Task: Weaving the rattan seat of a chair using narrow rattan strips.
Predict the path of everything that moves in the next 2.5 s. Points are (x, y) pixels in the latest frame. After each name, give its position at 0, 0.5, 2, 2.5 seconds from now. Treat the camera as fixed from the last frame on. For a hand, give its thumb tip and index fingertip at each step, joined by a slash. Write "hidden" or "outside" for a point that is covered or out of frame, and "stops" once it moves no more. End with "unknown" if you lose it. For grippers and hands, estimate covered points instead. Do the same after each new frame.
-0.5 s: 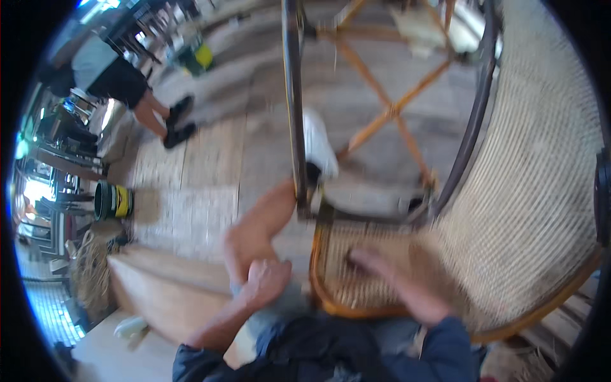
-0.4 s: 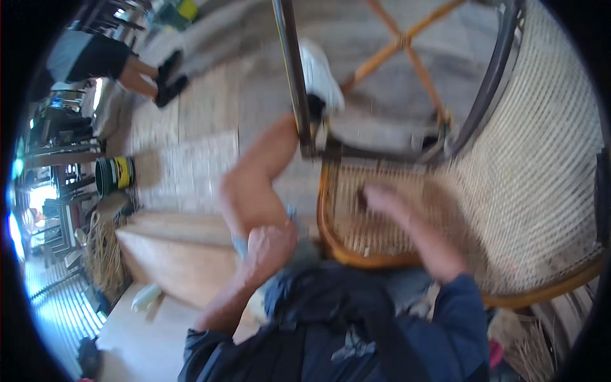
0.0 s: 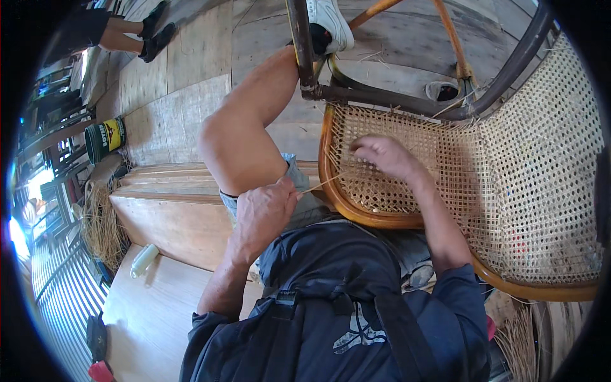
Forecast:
narrow rattan strip: (319, 185) (353, 162) (367, 169) (369, 154)
left hand: (297, 194)/(286, 195) (344, 158)/(336, 155) (350, 167)/(347, 163) (354, 165)/(346, 158)
right hand: (355, 151)/(352, 149) (375, 160)/(375, 156) (373, 173)/(375, 167) (379, 157)/(375, 144)

